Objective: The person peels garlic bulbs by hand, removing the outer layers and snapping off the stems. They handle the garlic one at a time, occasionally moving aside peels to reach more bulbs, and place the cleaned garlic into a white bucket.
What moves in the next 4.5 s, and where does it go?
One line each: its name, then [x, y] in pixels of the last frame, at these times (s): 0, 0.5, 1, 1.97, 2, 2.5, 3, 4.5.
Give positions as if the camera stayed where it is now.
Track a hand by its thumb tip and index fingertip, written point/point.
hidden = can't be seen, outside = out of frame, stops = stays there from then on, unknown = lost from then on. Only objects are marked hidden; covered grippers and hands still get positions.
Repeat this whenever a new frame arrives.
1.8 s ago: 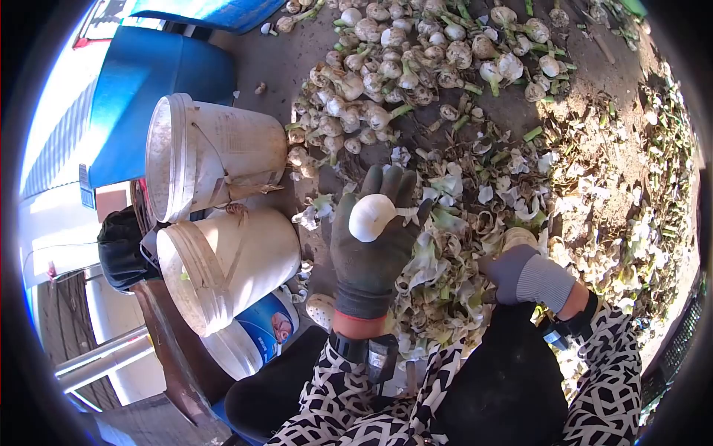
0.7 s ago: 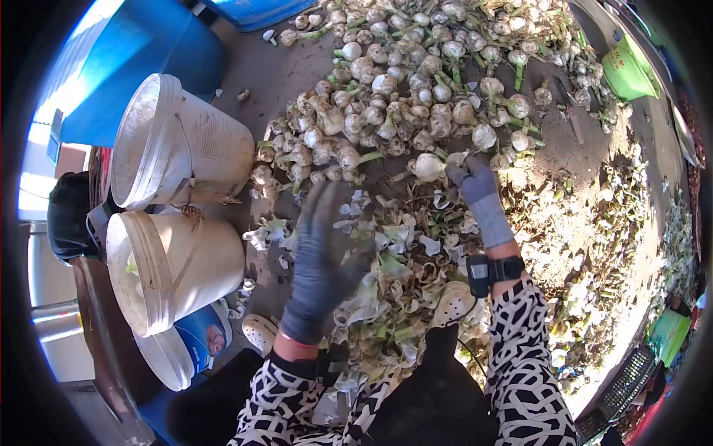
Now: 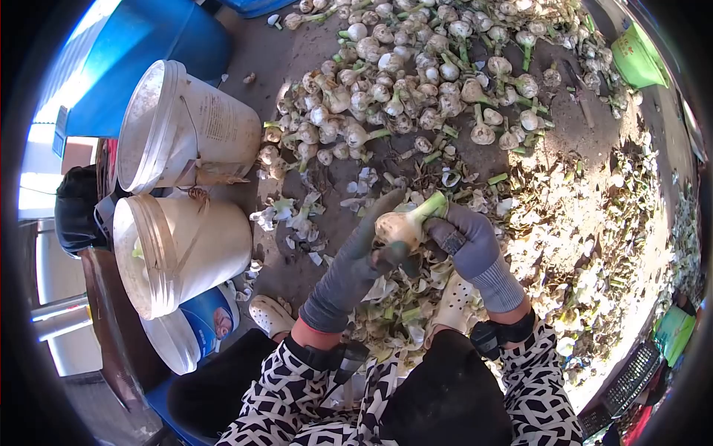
garlic bulb: [398, 229] [377, 253] [330, 248] [176, 235] [148, 245] hidden hidden hidden
garlic bulb: [423, 145] [423, 145] [423, 145] [423, 145] [423, 145] [387, 196] [352, 220] [393, 245]
left hand: [394, 243]/[403, 203] [391, 241]/[389, 227] [314, 214]/[352, 195] [168, 241]/[181, 207] [141, 255]/[152, 215] [374, 223]/[353, 184] [353, 241]/[343, 207] [384, 226]/[395, 228]
right hand: [429, 227]/[419, 223] [396, 248]/[379, 251] [485, 346]/[469, 347] [423, 231]/[415, 216] [427, 215]/[418, 197] [394, 192]/[384, 175] [435, 253]/[432, 238] [406, 263]/[399, 253]

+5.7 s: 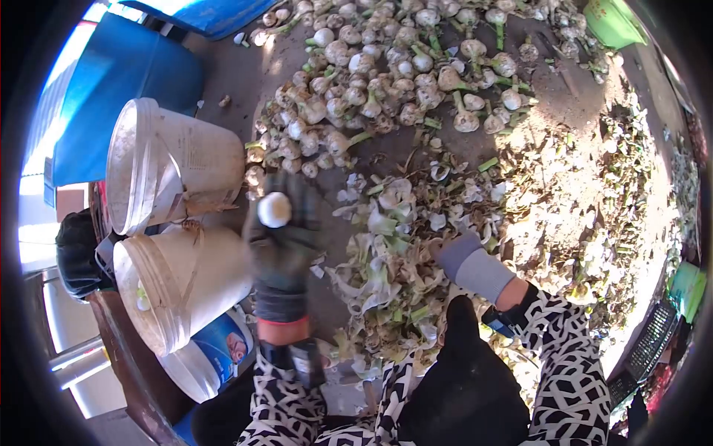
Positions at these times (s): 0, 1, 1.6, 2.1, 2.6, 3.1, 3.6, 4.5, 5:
garlic bulb: [466, 120] [394, 228] [376, 250] [349, 264] [326, 245] [271, 245] hidden hidden hidden
garlic bulb: [494, 124] [494, 124] [494, 124] [494, 124] [494, 124] [494, 124] [483, 132] [380, 243] [365, 272]
left hand: [239, 204]/[258, 176] [405, 251]/[365, 199] [352, 221]/[368, 221] [312, 242]/[347, 239] [305, 238]/[333, 215] [243, 246]/[256, 228] [290, 240]/[312, 219] [388, 258]/[375, 223] [377, 266]/[367, 241]
right hand: [437, 264]/[436, 246] [403, 225]/[400, 215] [406, 238]/[387, 239] [451, 270]/[438, 267] [380, 294]/[386, 251] [426, 270]/[421, 262] [477, 138]/[487, 120] [411, 240]/[410, 235] [379, 263]/[367, 264]

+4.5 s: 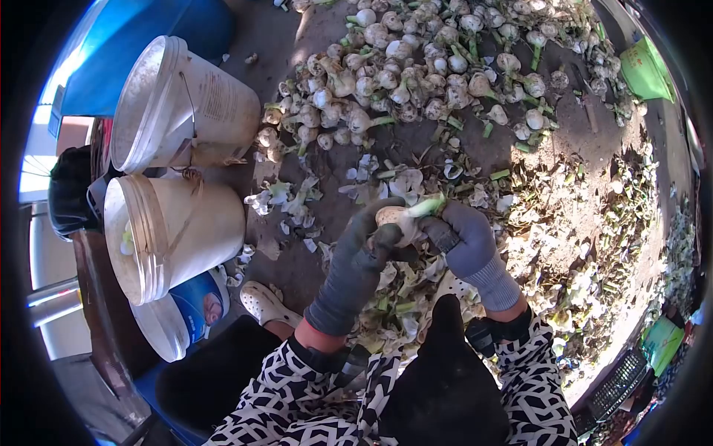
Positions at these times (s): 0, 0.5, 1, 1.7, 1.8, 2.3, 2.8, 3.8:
garlic bulb: [394, 222] [371, 247] [398, 223] [336, 218] [313, 212] [94, 114] hidden hidden
garlic bulb: [267, 137] [267, 137] [267, 137] [267, 137] [267, 137] [267, 137] [265, 135] [388, 222]
left hand: [402, 238]/[391, 203] [386, 245]/[379, 219] [383, 231]/[376, 196] [313, 195]/[342, 176] [300, 191]/[323, 175] [160, 156]/[174, 147] [283, 157]/[275, 136] [395, 249]/[383, 194]
right hand: [425, 226]/[423, 221] [389, 243]/[374, 242] [378, 247]/[399, 214] [443, 265]/[434, 253] [430, 289]/[420, 278] [409, 277]/[421, 274] [404, 280]/[403, 262] [423, 224]/[420, 211]

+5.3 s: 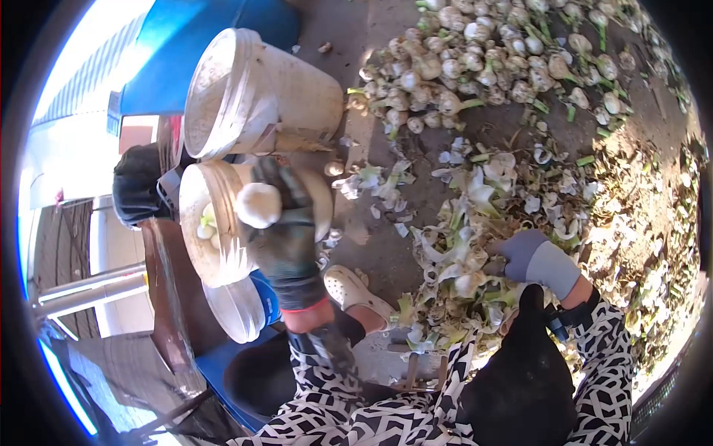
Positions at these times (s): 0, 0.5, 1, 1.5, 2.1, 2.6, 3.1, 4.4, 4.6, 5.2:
garlic bulb: [333, 168] [333, 167] [465, 196] [493, 199] [484, 209] [459, 228] [424, 178] hidden hidden hidden
garlic bulb: hidden hidden hidden hidden hidden hidden hidden [486, 190] [485, 217] [416, 184]
left hand: [243, 210]/[263, 168] [344, 164]/[329, 161] [466, 206]/[446, 159] [506, 213]/[495, 161] [490, 218]/[489, 192] [459, 207]/[485, 199] [405, 167]/[424, 156] [498, 213]/[492, 188] [483, 217]/[477, 185] [388, 155]/[424, 126]
right hand: [491, 273]/[498, 256] [478, 253]/[486, 244] [465, 188]/[478, 185] [512, 189]/[510, 178] [528, 212]/[500, 199] [558, 210]/[536, 195] [542, 291]/[527, 269] [513, 190]/[507, 189] [510, 224]/[492, 220] [559, 208]/[530, 202]

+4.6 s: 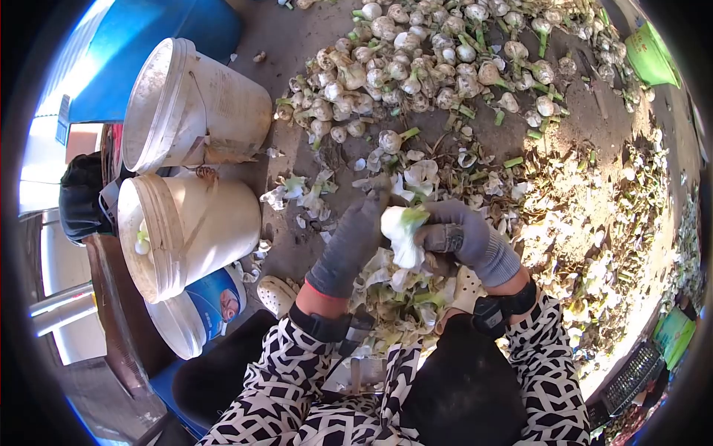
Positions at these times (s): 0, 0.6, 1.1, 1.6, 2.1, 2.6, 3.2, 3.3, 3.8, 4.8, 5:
garlic bulb: [398, 223] [320, 195] [126, 117] hidden hidden hidden hidden hidden hidden hidden hidden
garlic bulb: [390, 140] [390, 140] [390, 140] [384, 177] [412, 203] [395, 202] [328, 199] [319, 194] [264, 189] hidden hidden
garlic bulb: hidden hidden hidden hidden hidden hidden hidden hidden [445, 91] [422, 202] [414, 203]
left hand: [399, 222]/[392, 192] [293, 169]/[330, 139] [163, 142]/[200, 113] [393, 194]/[374, 159] [426, 224]/[402, 179] [379, 192]/[382, 180] [304, 175]/[335, 160] [302, 177]/[328, 158] [239, 188]/[241, 172] [428, 220]/[414, 177] [425, 219]/[407, 177]
right hand: [418, 229]/[402, 225] [470, 211]/[443, 207] [416, 182]/[411, 165] [417, 170]/[399, 155] [431, 192]/[428, 186] [432, 209]/[405, 205] [466, 323]/[455, 329] [479, 351]/[450, 356] [375, 238]/[365, 230] [435, 192]/[433, 192] [434, 194]/[429, 193]

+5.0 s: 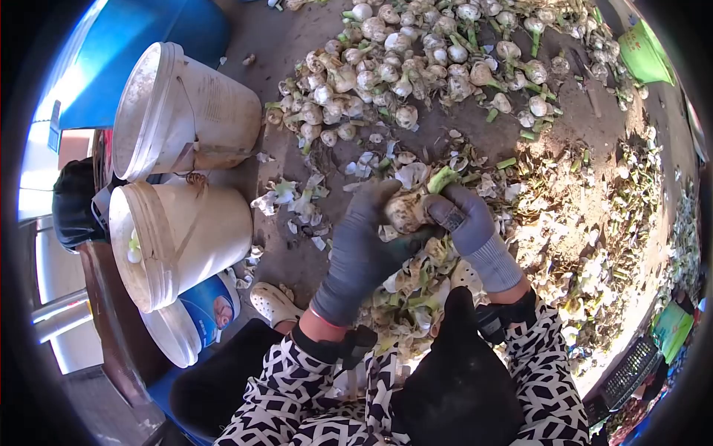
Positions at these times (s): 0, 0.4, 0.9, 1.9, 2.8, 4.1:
garlic bulb: [407, 211] [397, 235] [359, 229] hidden hidden hidden
garlic bulb: [407, 116] [407, 116] [407, 116] [393, 128] [355, 232] [310, 207]
left hand: [418, 226]/[399, 183] [394, 207]/[392, 188] [334, 201]/[355, 200] [339, 204]/[318, 174] [383, 232]/[364, 195] [280, 192]/[301, 179]
right hand: [427, 200]/[422, 198] [426, 232]/[398, 226] [442, 218]/[412, 212] [394, 130]/[405, 113] [398, 235]/[383, 232] [343, 240]/[351, 242]

